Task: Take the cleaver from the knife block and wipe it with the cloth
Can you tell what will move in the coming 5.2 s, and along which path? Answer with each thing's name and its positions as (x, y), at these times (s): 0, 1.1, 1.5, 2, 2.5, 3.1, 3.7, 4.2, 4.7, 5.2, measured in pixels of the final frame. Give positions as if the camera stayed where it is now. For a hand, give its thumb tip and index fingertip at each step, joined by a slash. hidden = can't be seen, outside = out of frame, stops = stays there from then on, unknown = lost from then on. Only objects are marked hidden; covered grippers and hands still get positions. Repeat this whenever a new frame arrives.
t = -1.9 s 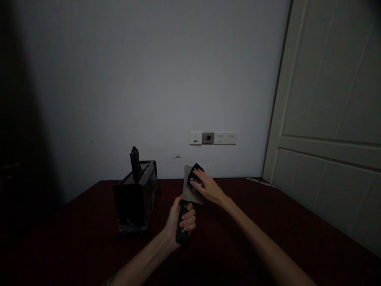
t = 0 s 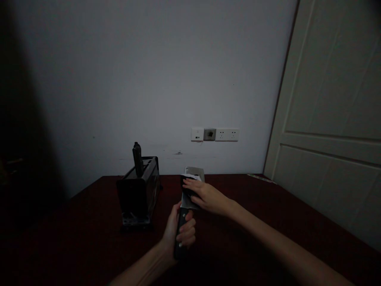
steel cleaver with black handle: (188, 204) (189, 198) (190, 202) (187, 197) (193, 207) (193, 206) (190, 200) (189, 199) (193, 202) (192, 196)
black cloth with white label: (190, 187) (192, 198) (200, 175) (195, 191) (194, 180) (197, 174) (192, 197) (200, 180) (199, 171) (191, 199)
right hand: (192, 198)/(181, 187) (200, 215)/(184, 201) (203, 183)/(193, 174) (202, 206)/(188, 193) (196, 191)/(186, 179) (198, 183)/(188, 173) (202, 214)/(185, 201) (208, 196)/(193, 183) (202, 183)/(191, 170) (198, 220)/(182, 202)

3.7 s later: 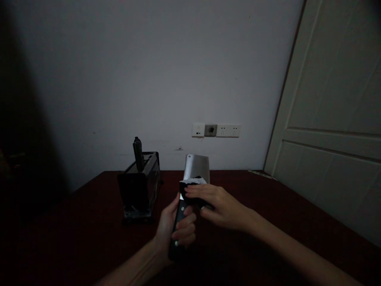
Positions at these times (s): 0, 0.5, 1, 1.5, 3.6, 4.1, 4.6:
black cloth with white label: (192, 191) (201, 175) (199, 166) (191, 193) (224, 191) (231, 175) (219, 170)
left hand: (184, 194)/(185, 215) (183, 192)/(183, 213) (184, 195)/(188, 218) (181, 193)/(187, 217) (191, 193)/(193, 205) (196, 202)/(192, 212) (194, 204)/(189, 207)
right hand: (201, 208)/(185, 195) (208, 190)/(193, 177) (203, 177)/(191, 165) (198, 213)/(182, 196) (234, 179)/(228, 187) (239, 168)/(238, 178) (220, 171)/(218, 165)

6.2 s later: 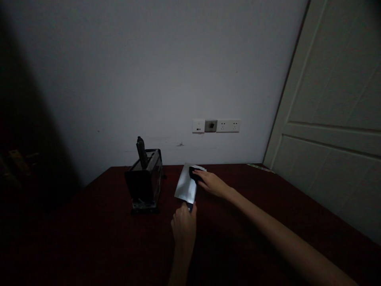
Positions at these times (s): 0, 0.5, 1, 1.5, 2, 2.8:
black cloth with white label: (196, 173) (190, 192) (192, 180) (190, 175) (183, 191) (185, 196)
right hand: (199, 183)/(192, 173) (196, 200)/(185, 191) (197, 192)/(187, 183) (192, 186)/(184, 175) (184, 203)/(177, 192) (189, 208)/(179, 199)

